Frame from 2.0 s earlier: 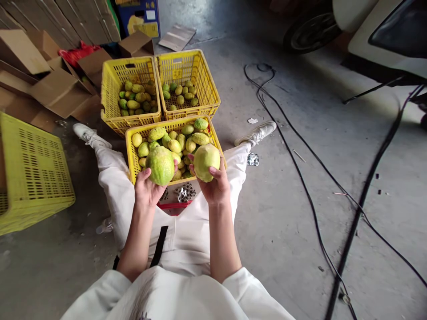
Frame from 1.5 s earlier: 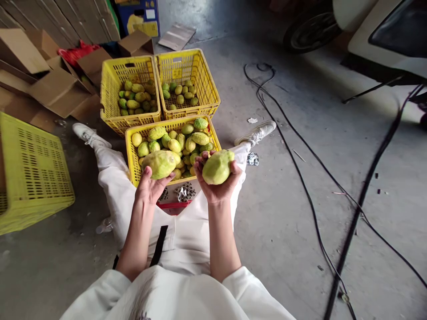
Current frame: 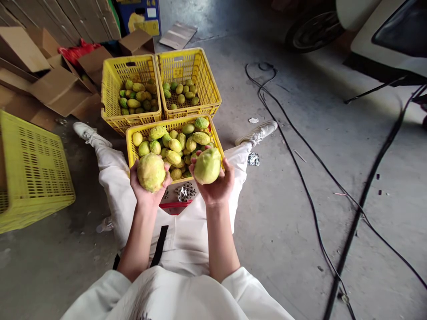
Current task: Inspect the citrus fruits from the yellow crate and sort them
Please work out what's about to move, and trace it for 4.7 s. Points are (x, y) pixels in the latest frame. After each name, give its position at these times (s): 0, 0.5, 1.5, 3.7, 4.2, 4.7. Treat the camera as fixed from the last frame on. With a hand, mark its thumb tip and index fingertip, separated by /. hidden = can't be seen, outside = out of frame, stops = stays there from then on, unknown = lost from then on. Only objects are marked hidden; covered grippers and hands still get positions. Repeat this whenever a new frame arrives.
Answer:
smooth green-yellow citron: (151, 172) (154, 173) (159, 172) (125, 78) (125, 109) (125, 109)
smooth pale green citron: (207, 165) (208, 167) (196, 170) hidden hidden hidden
left hand: (136, 157)/(156, 154) (139, 156)/(155, 154) (146, 161)/(152, 158) (89, 87)/(108, 92) (168, 182)/(160, 179) (159, 145)/(156, 139)
right hand: (222, 156)/(209, 150) (218, 153)/(206, 149) (203, 164)/(194, 155) (183, 175)/(185, 181) (184, 177)/(185, 183) (197, 156)/(197, 157)

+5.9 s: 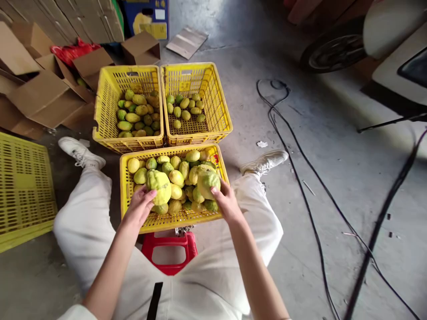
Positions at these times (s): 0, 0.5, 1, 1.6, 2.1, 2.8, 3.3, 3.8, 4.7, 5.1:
long bumpy yellow-green citron: (159, 187) (159, 212) (153, 221) (144, 236) (144, 226) (138, 226) (137, 228) (145, 223) (133, 229) (134, 222)
ridged green and yellow citron: (208, 182) (220, 224) (229, 241) (223, 234) (224, 245) (207, 230) (210, 233) (210, 225) (208, 231) (207, 237)
left hand: (157, 189)/(154, 183) (155, 217)/(153, 208) unknown
right hand: (209, 188)/(207, 178) (236, 234)/(219, 208) (250, 245)/(226, 217) (239, 233)/(214, 215) (248, 266)/(229, 227) (219, 235)/(202, 215) (227, 242)/(207, 215) (226, 236)/(209, 207) (224, 240)/(207, 210) (226, 260)/(205, 215)

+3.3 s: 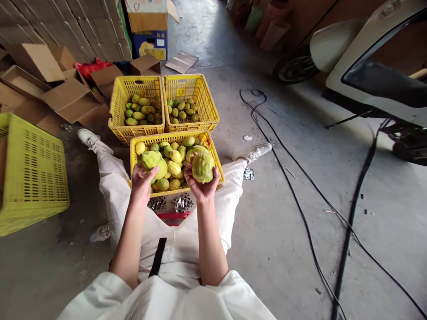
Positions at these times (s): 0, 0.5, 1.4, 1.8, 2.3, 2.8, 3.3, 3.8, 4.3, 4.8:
long bumpy yellow-green citron: (153, 164) (158, 164) (151, 161) (151, 161) (166, 164) (167, 166) (167, 165) stops
left hand: (160, 166)/(150, 161) (149, 162)/(157, 158) (150, 165)/(147, 162) (145, 164)/(148, 156) (159, 165)/(162, 159) (161, 163)/(162, 162) (161, 162)/(162, 157) (160, 160)/(165, 157) (161, 160)/(166, 154) (162, 161)/(165, 153)
right hand: (213, 164)/(201, 155) (213, 163)/(202, 153) (211, 163)/(200, 155) (212, 167)/(199, 155) (190, 171)/(196, 153) (190, 174)/(197, 154) (207, 163)/(201, 155) (217, 159)/(205, 154) (217, 160)/(207, 151) (220, 160)/(208, 149)

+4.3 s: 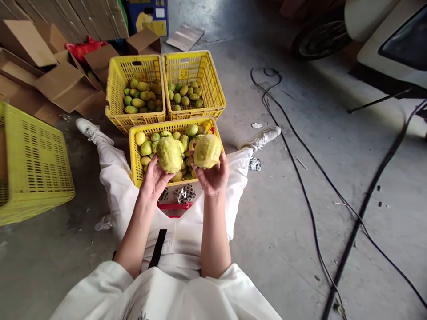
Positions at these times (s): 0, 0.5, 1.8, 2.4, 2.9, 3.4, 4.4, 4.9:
ridged green and yellow citron: (207, 151) (210, 150) (206, 151) (202, 147) (206, 150) (206, 154) (211, 151) (218, 152)
left hand: (159, 151)/(164, 144) (159, 152)/(163, 143) (164, 153)/(168, 147) (159, 151)/(162, 147) (159, 158)/(158, 147) (164, 160)/(160, 157) (156, 152)/(161, 145) (157, 155)/(165, 149)
right hand: (221, 150)/(209, 141) (225, 151)/(211, 138) (219, 150)/(207, 139) (213, 150)/(207, 136) (220, 152)/(211, 136) (222, 148)/(207, 142) (225, 143)/(207, 137) (234, 147)/(217, 141)

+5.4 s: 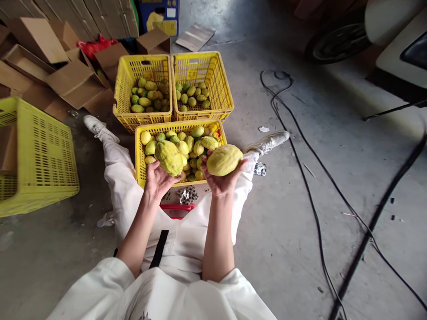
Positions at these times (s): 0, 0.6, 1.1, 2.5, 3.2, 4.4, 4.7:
ridged green and yellow citron: (224, 160) (206, 156) (211, 156) (216, 154) (225, 172) (211, 160) (224, 153)
left hand: (159, 159)/(165, 153) (163, 155)/(164, 148) (168, 156)/(166, 145) (169, 159)/(172, 154) (172, 165)/(171, 153) (168, 160)/(169, 151) (170, 164)/(169, 155)
right hand: (243, 155)/(219, 150) (212, 151)/(211, 147) (218, 150)/(212, 147) (225, 156)/(220, 153) (244, 181)/(223, 160) (211, 161)/(216, 152) (221, 160)/(229, 152)

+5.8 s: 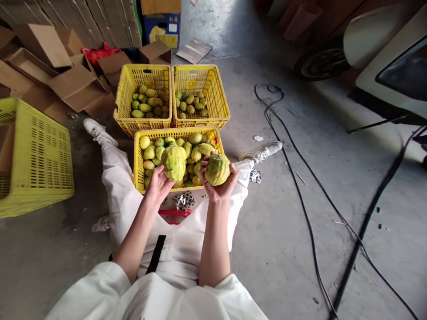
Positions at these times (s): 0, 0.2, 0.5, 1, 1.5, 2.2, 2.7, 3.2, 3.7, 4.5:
long bumpy yellow-green citron: (174, 163) (171, 163) (171, 171) (171, 168) (173, 165) (173, 159) (175, 160) (178, 161) (180, 165) (180, 166)
ridged green and yellow citron: (218, 169) (217, 169) (215, 164) (203, 163) (211, 159) (202, 162) (204, 158) (210, 163) (232, 169) (227, 163)
left hand: (164, 162)/(166, 156) (159, 160)/(165, 159) (167, 162)/(168, 160) (167, 160)/(169, 158) (162, 158)/(171, 159) (167, 160)/(168, 153) (172, 166)/(170, 159) (173, 164)/(172, 161) (176, 169)/(176, 162) (176, 166)/(181, 158)
right hand: (231, 162)/(218, 155) (230, 161)/(216, 156) (225, 163)/(216, 156) (209, 161)/(210, 156) (220, 157)/(216, 158) (211, 161)/(210, 158) (216, 156)/(214, 155) (222, 159)/(212, 151) (247, 165)/(238, 154) (239, 166)/(234, 154)

